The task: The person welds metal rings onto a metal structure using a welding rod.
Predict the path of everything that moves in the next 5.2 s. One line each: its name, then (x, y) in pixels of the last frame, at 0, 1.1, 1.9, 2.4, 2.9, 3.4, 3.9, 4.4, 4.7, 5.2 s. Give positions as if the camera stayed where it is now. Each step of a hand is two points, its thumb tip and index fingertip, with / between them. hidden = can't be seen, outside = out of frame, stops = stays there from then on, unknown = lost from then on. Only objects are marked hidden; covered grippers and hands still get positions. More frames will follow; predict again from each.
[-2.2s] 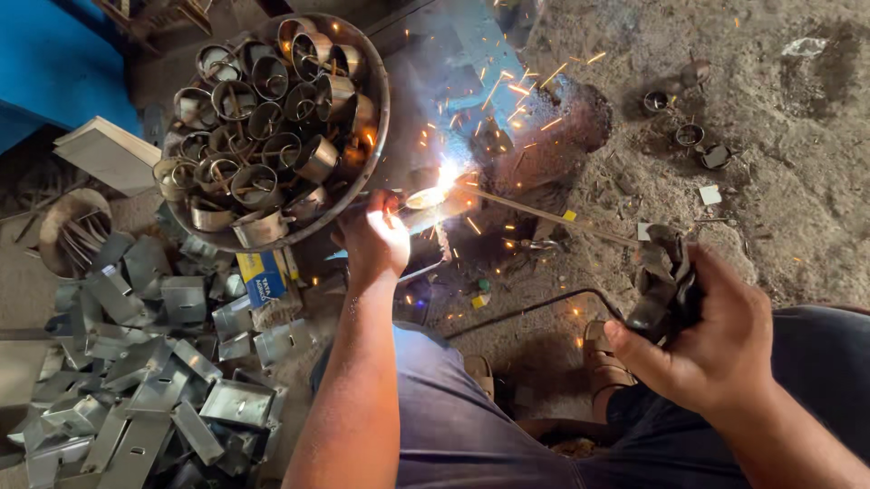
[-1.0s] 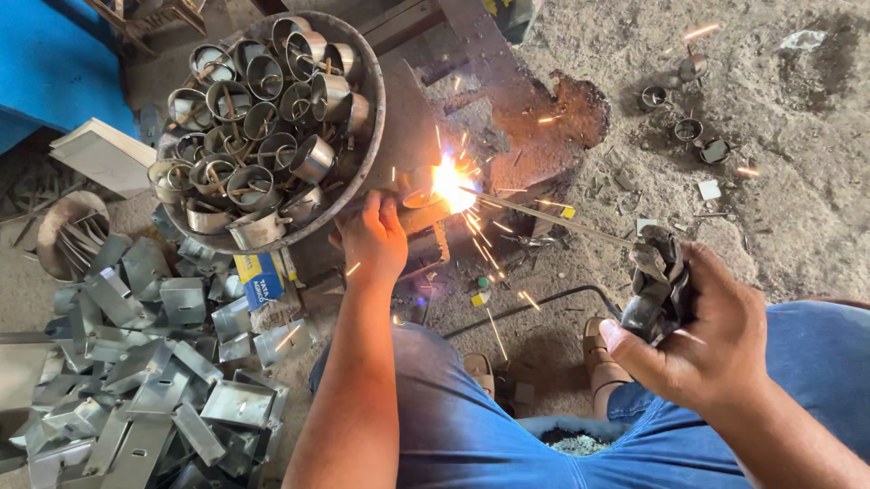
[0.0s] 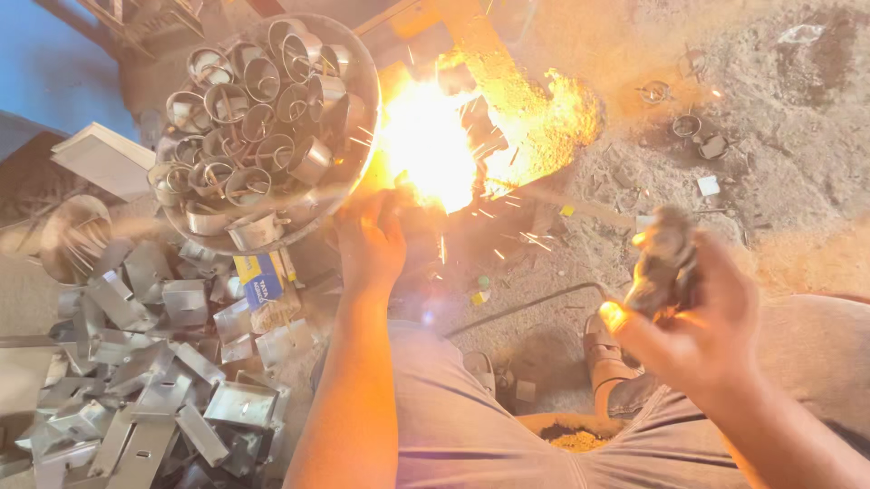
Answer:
black electrode holder with welding rod: (662, 268) (709, 226) (693, 213) (694, 219) (714, 232) (658, 246) (642, 274) (637, 270) (636, 277) (634, 279)
metal ring with pin: (212, 177) hidden (212, 208) (243, 183) (421, 224) (413, 189) stops
left hand: (393, 212)/(383, 198) (276, 177)/(277, 167) (201, 203)/(175, 211) (226, 185)/(221, 186) (405, 213)/(392, 215) (403, 204)/(391, 203) (384, 215)/(385, 203) (383, 215)/(385, 200) (378, 216)/(387, 199) (385, 216)/(388, 202)
right hand: (613, 302)/(648, 249) (734, 191)/(726, 192) (738, 178)/(719, 185) (730, 176)/(723, 184) (733, 195)/(731, 195) (618, 249)/(655, 222) (602, 290)/(633, 255) (596, 298)/(624, 254) (592, 303)/(624, 259) (589, 302)/(625, 270)

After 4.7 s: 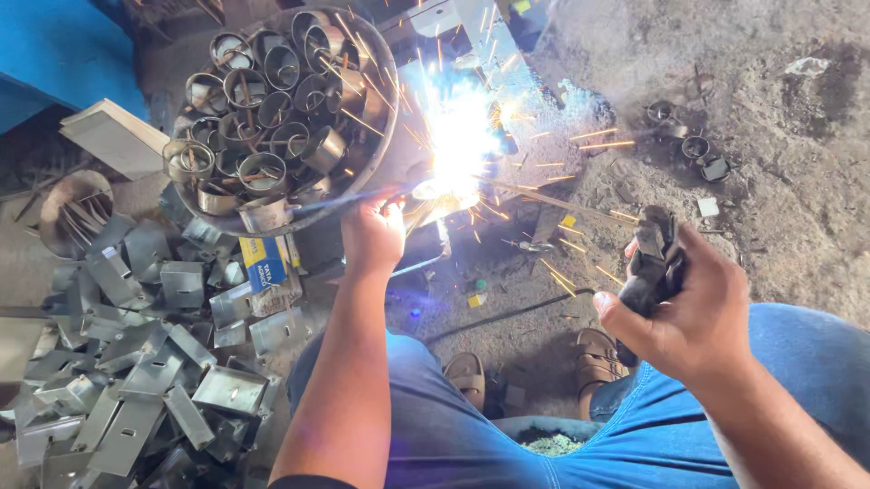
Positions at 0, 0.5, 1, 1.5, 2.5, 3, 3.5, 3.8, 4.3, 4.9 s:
black electrode holder with welding rod: (648, 276) (646, 278) (648, 279) (646, 275) (648, 276) (656, 273) (645, 275) (661, 269) (709, 262) (697, 250)
metal ring with pin: (430, 179) (429, 179) (428, 179) (427, 180) (427, 181) (428, 182) (431, 181) (432, 182) (438, 209) hidden
left hand: (392, 202)/(403, 186) (399, 203)/(403, 189) (398, 201)/(398, 187) (392, 207)/(403, 191) (398, 204)/(393, 185) (398, 202)/(393, 184) (401, 202)/(395, 182) (402, 205)/(398, 191) (432, 204)/(432, 198) (315, 157)/(309, 150)
right hand: (603, 298)/(637, 259) (600, 298)/(638, 269) (605, 302)/(640, 265) (597, 302)/(635, 262) (606, 294)/(632, 260) (612, 288)/(643, 258) (601, 294)/(630, 265) (615, 283)/(645, 250) (725, 225)/(717, 221) (754, 213)/(741, 222)

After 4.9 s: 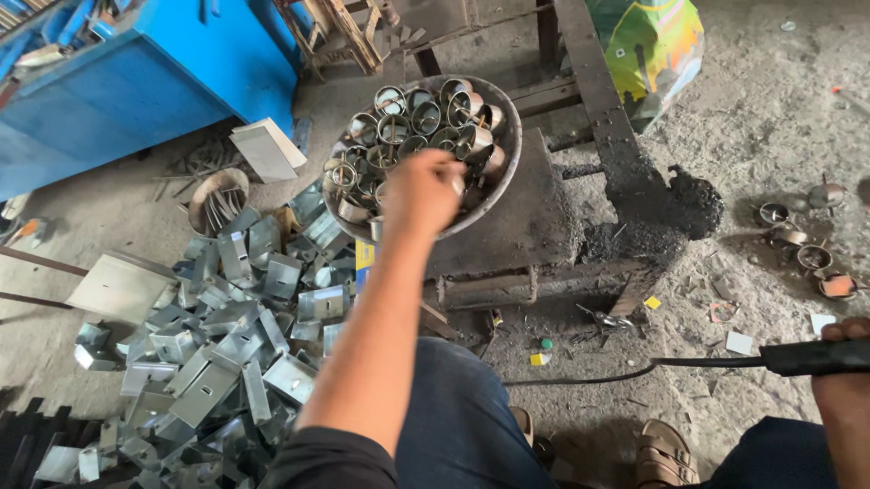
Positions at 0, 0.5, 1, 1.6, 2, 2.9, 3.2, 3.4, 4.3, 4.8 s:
black electrode holder with welding rod: (817, 357) (833, 355) (817, 348) (799, 362) (778, 365) (779, 370) (777, 369) (775, 369) (779, 365) (791, 361)
metal ring with pin: (402, 184) (396, 188) (551, 225) (559, 231) stops
left hand: (459, 172)/(453, 166) (385, 186)/(374, 179) (531, 237)/(519, 228) (524, 244)/(523, 236) (521, 244)/(522, 232) (518, 242)/(528, 232) (517, 241)/(528, 232) (520, 241)/(529, 232) stops
right hand: outside outside (785, 342)/(815, 321) (741, 362)/(788, 346) (733, 376)/(771, 357) (728, 378)/(769, 351) (724, 377)/(769, 352) (726, 376)/(768, 354) (732, 372)/(769, 352) (743, 363)/(780, 336)

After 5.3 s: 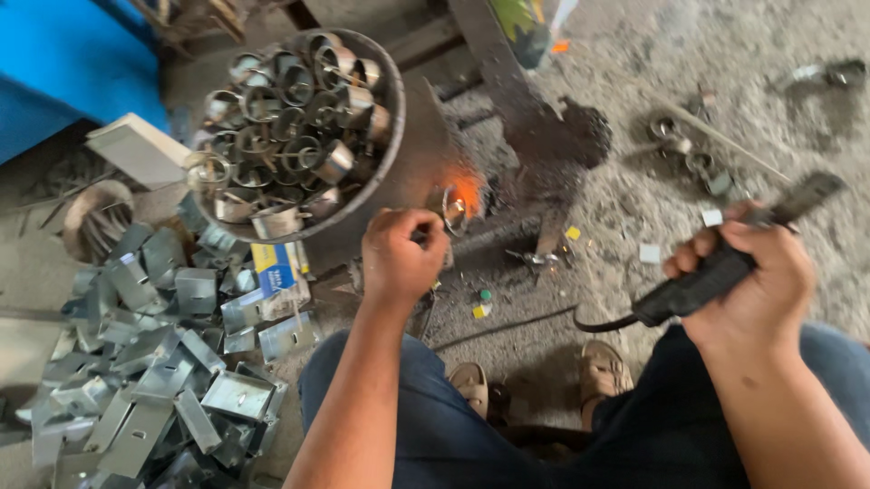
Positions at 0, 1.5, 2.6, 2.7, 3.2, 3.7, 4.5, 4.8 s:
black electrode holder with welding rod: (725, 262) (693, 261) (647, 274) stops
metal ring with pin: (450, 205) (726, 92) stops
metal ring with pin: (333, 162) (377, 174) (440, 191) (445, 192) (449, 189) stops
left hand: (435, 225)/(431, 222) (373, 193)/(360, 192) (421, 205)/(422, 194) stops
right hand: (734, 230)/(732, 213) (695, 237)/(705, 215) (609, 294)/(637, 259) (607, 294)/(636, 259) (603, 292)/(636, 259) (611, 286)/(642, 256) (606, 291)/(633, 257) (612, 286)/(639, 258)

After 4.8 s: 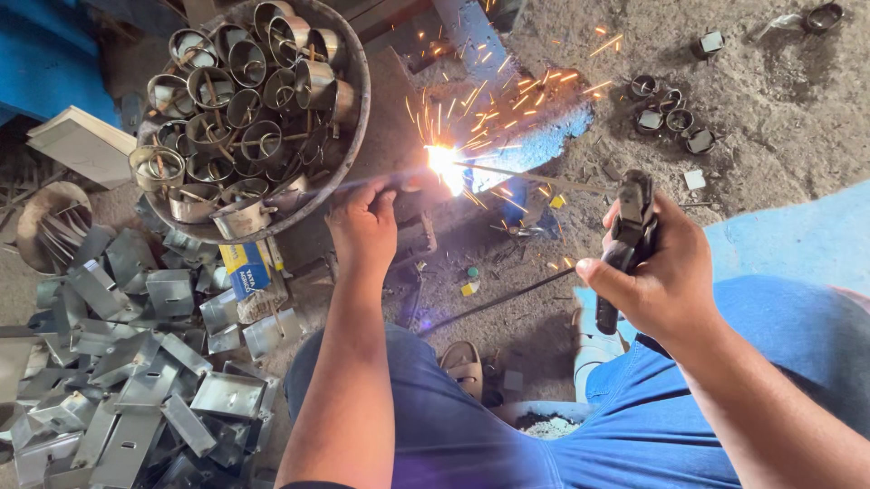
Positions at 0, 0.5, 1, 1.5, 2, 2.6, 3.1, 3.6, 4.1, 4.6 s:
black electrode holder with welding rod: (627, 244) (658, 221) (681, 206) (671, 211) (671, 218) (637, 215) (621, 239) (611, 246) stops
metal ring with pin: (417, 170) (415, 170) (501, 17) (744, 6) stops
metal ring with pin: (314, 83) (314, 83) (314, 83) (314, 83) (295, 97) (417, 182) (419, 178) (416, 177) (411, 176) (418, 179)
left hand: (390, 194)/(388, 181) (397, 191)/(391, 189) (422, 119)/(407, 90) (301, 153)/(297, 152) (296, 140)/(297, 141) (384, 205)/(386, 200) (385, 201)/(383, 196) (385, 202)/(383, 190) (383, 201)/(390, 183) (388, 201)/(383, 184)
right hand: (592, 261)/(618, 230) (683, 175)/(675, 178) (726, 160)/(714, 172) (716, 163)/(703, 176) (702, 171)/(694, 178) (604, 213)/(642, 173) (581, 259)/(617, 234) (574, 266)/(611, 242) (575, 266)/(609, 230) (568, 267)/(602, 225)

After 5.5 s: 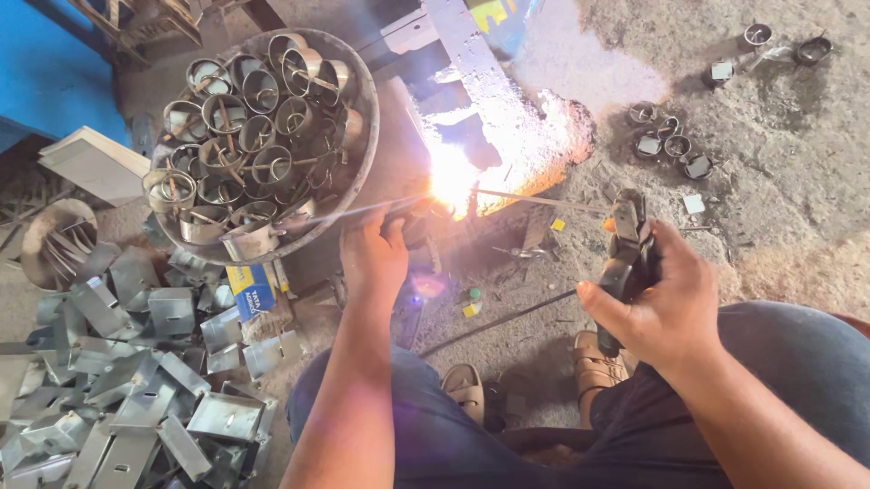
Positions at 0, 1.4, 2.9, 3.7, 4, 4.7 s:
black electrode holder with welding rod: (624, 262) (681, 239) (678, 245) (653, 244) (629, 265) (596, 276)
metal ring with pin: (430, 200) (433, 213) (659, 145) stops
metal ring with pin: (249, 240) (249, 240) (248, 252) (415, 201) stops
left hand: (398, 221)/(391, 202) (410, 227)/(404, 232) (235, 263)/(219, 246) (404, 222)/(389, 213) (394, 224)/(390, 216) (388, 224)/(387, 209)
right hand: (588, 285)/(615, 235) (710, 192)/(692, 192) (727, 203)/(711, 207) (624, 243)/(648, 205) (590, 281)/(625, 236) (560, 300)/(589, 261)

